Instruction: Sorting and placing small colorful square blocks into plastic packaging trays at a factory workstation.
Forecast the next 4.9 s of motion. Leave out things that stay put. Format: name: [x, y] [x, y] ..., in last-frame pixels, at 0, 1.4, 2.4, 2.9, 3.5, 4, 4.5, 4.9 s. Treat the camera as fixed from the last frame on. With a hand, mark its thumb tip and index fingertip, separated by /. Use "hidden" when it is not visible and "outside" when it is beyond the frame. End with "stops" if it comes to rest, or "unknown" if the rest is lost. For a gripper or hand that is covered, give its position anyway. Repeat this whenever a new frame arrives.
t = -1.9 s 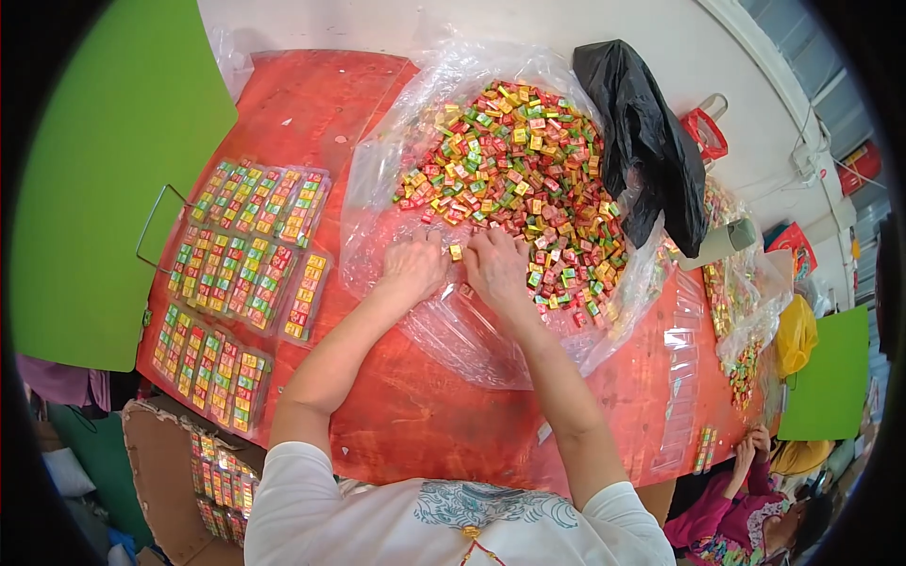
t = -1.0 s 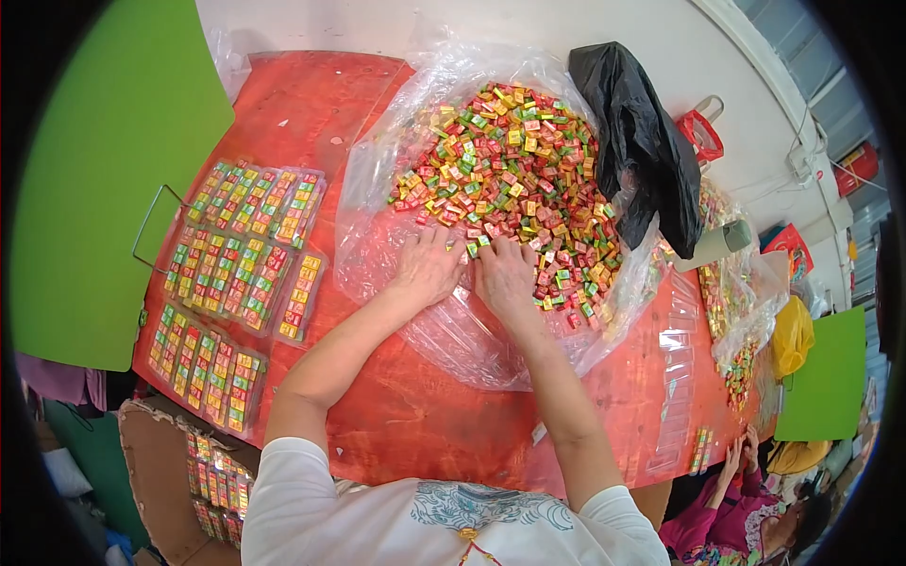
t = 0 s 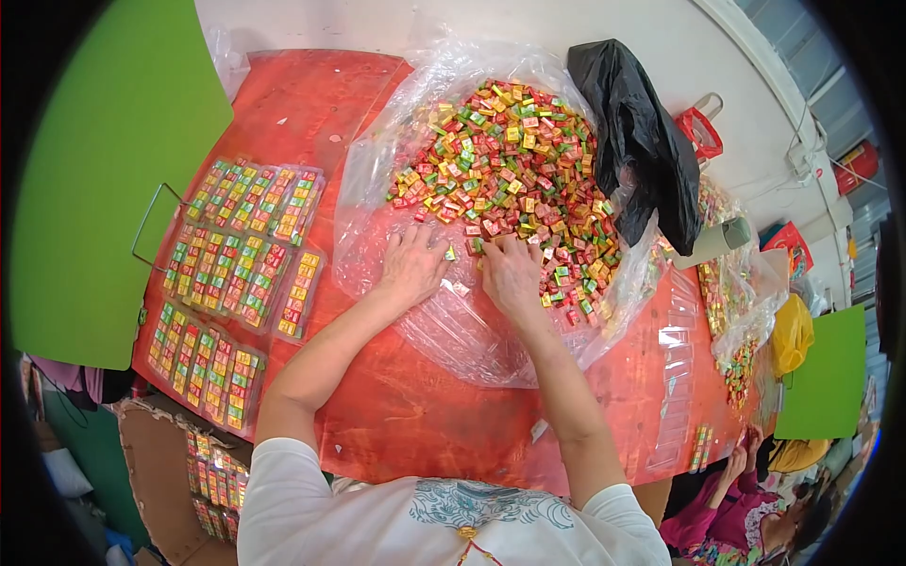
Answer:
clear plastic packaging tray: [460, 308] [460, 308] [460, 308] [460, 308] [473, 338] [469, 315] [464, 307] [459, 316]
row of colorful square blocks: [464, 250] [459, 249] [435, 255] [443, 255] [471, 319] [464, 301] [455, 298] [453, 310]
left hand: [446, 264]/[444, 245] [441, 265]/[439, 247] [414, 272]/[420, 236] [433, 264]/[436, 246] [453, 317]/[477, 300] [436, 312]/[447, 285] [442, 299]/[445, 279] [436, 313]/[438, 292]
right hand: [485, 258]/[487, 250] [479, 252]/[483, 240] [461, 256]/[457, 233] [452, 266]/[449, 238] [479, 336]/[488, 317] [489, 323]/[491, 296] [472, 294]/[473, 277] [464, 279]/[469, 272]

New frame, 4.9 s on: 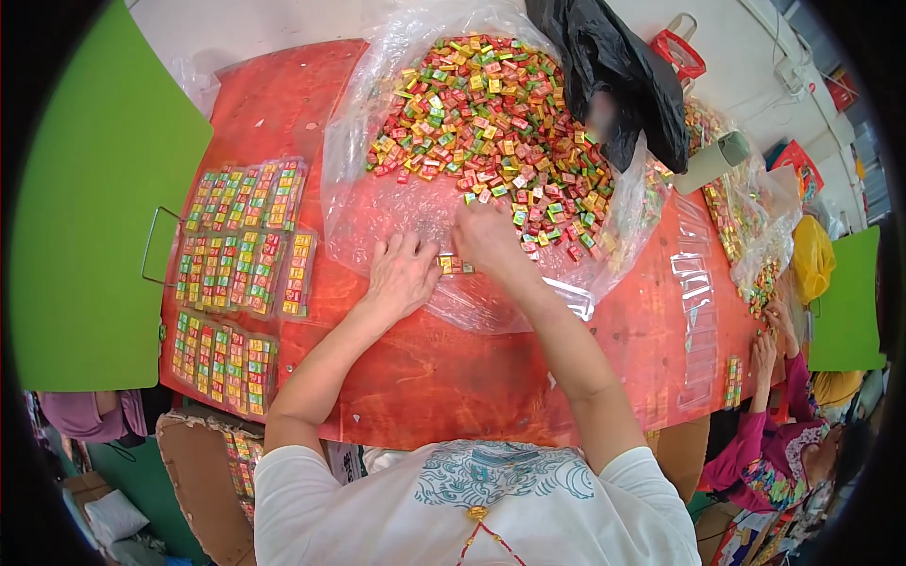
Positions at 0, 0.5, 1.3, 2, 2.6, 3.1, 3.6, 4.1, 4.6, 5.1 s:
clear plastic packaging tray: [447, 265] [475, 258] [467, 250] [459, 249] [456, 249] [457, 252] [441, 242] [323, 343] [300, 370] [300, 370]
row of colorful square blocks: [452, 265] [472, 258] [467, 250] [463, 247] [461, 246] [460, 249] [450, 241] [325, 338] [301, 371] [301, 371]
left hand: [435, 270]/[434, 249] [471, 281]/[485, 252] [459, 264]/[459, 233] [459, 265]/[458, 232] [458, 265]/[456, 230] [459, 263]/[459, 227] [451, 253]/[455, 229] [337, 353]/[330, 327] [366, 354]/[360, 325] [476, 229]/[494, 204]
right hand: [458, 233]/[463, 225] [498, 256]/[503, 251] [501, 238]/[507, 235] [481, 240]/[483, 239] [475, 237]/[472, 229] [474, 236]/[475, 224] [528, 287]/[527, 264] [509, 323]/[506, 306] [502, 321]/[500, 305] [507, 240]/[517, 225]

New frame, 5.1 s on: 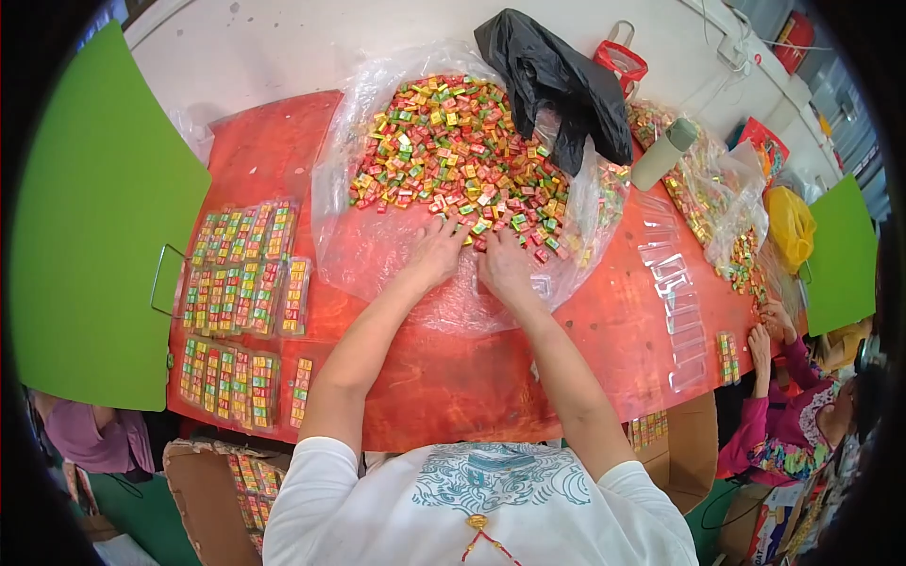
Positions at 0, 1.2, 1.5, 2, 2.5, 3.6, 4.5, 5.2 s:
row of colorful square blocks: [471, 238] [437, 268] [427, 273] [434, 271] [444, 266] stops
left hand: [452, 247]/[466, 222] [418, 276]/[408, 266] [417, 286]/[409, 273] [421, 291]/[415, 272] [439, 276]/[434, 249] [451, 273]/[447, 253] [432, 285]/[427, 247] [431, 284]/[428, 255]
right hand: [482, 253]/[489, 238] [450, 276]/[456, 258] [436, 279]/[439, 262] [452, 269]/[461, 255] [462, 277]/[465, 263] [475, 256]/[477, 247] [479, 266]/[487, 257] [469, 254]/[472, 248]

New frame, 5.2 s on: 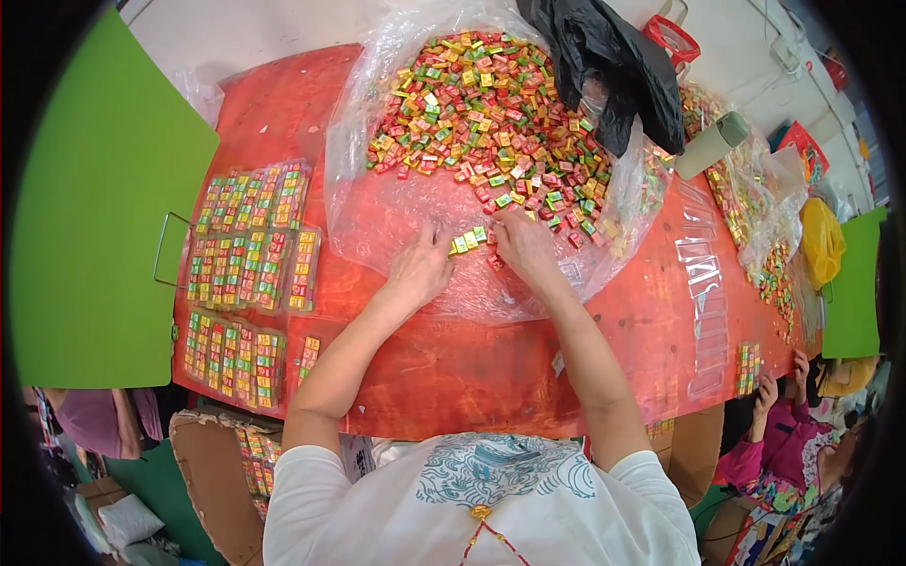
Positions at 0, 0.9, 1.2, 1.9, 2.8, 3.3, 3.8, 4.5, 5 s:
clear plastic packaging tray: [510, 287] [510, 287] [510, 287] [467, 248] [390, 311] [415, 308] stops
row of colorful square blocks: [470, 239] [472, 237] [468, 237] [466, 240] [399, 303] [427, 295] [430, 291] [415, 294] [417, 301]
left hand: [449, 262]/[448, 230] [446, 254]/[452, 231] [446, 255]/[455, 230] [448, 251]/[458, 231] [384, 308]/[382, 278] [427, 330]/[405, 281] [436, 328]/[408, 279] [400, 316]/[385, 280] [377, 325]/[366, 292]
right hand: [493, 231]/[497, 224] [498, 233]/[495, 217] [483, 245]/[481, 222] [482, 245]/[482, 227] [428, 316]/[421, 295] [445, 296]/[442, 289] [447, 291]/[446, 285] [457, 288]/[456, 277] [455, 304]/[450, 292]

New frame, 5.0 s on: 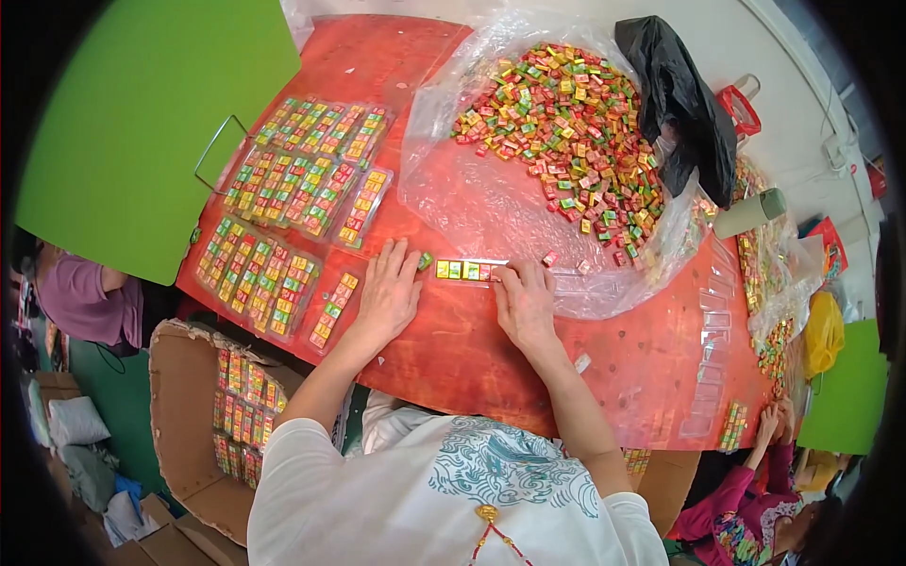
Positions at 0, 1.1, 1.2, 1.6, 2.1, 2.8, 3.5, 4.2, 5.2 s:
clear plastic packaging tray: [469, 270] [464, 267] [466, 267] [489, 273] [492, 270] [433, 272] [333, 298] stops
clear plastic packaging tray: [572, 284] [572, 284] [572, 284] [572, 284] [572, 284] [572, 284] [572, 284] [581, 285] [549, 291]
row of colorful square blocks: [464, 270] [455, 266] [460, 267] [496, 274] [504, 270] [444, 269] [339, 285] [336, 301] [336, 301]
left hand: [414, 284]/[414, 249] [419, 281]/[420, 255] [418, 279]/[417, 253] [495, 285]/[502, 260] [481, 291]/[492, 254] [440, 296]/[452, 263] [338, 307]/[348, 271] [497, 298]/[521, 267] [531, 281]/[535, 280]
right hand: [498, 283]/[499, 271] [478, 286]/[471, 269] [485, 285]/[481, 267] [532, 293]/[536, 274] [517, 294]/[517, 274] [541, 298]/[542, 277] [529, 305]/[529, 285] [565, 300]/[567, 288] [563, 295]/[565, 287]

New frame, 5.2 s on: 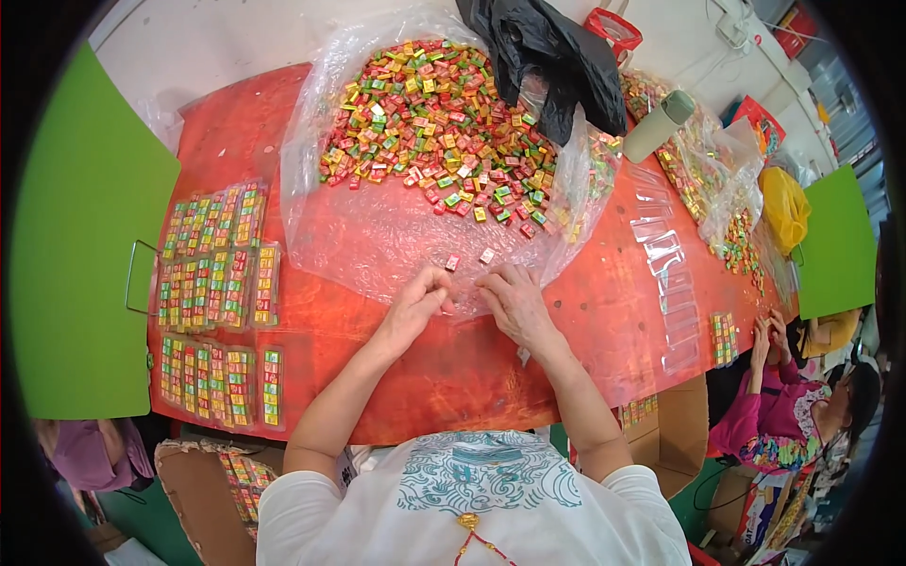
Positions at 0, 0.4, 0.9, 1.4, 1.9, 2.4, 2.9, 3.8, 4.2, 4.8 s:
clear plastic packaging tray: [467, 293] [453, 302] [475, 333] [465, 341] [458, 318] [501, 290] [457, 270] [435, 269] stops
left hand: [444, 292]/[448, 289] [432, 278]/[441, 272] [463, 290]/[460, 258] [467, 298]/[466, 260] [451, 300]/[450, 270] [476, 275]/[494, 252] [405, 210]/[415, 184] [403, 244]/[405, 230] [404, 243]/[403, 221] [426, 265]/[418, 250]
right hand: [483, 292]/[482, 283] [467, 304]/[468, 296] [468, 302]/[461, 295] [469, 302]/[460, 299] [455, 328]/[455, 304] [529, 306]/[528, 286] [464, 287]/[454, 274] [470, 240]/[466, 228] [462, 254]/[461, 239] [446, 260]/[451, 247]

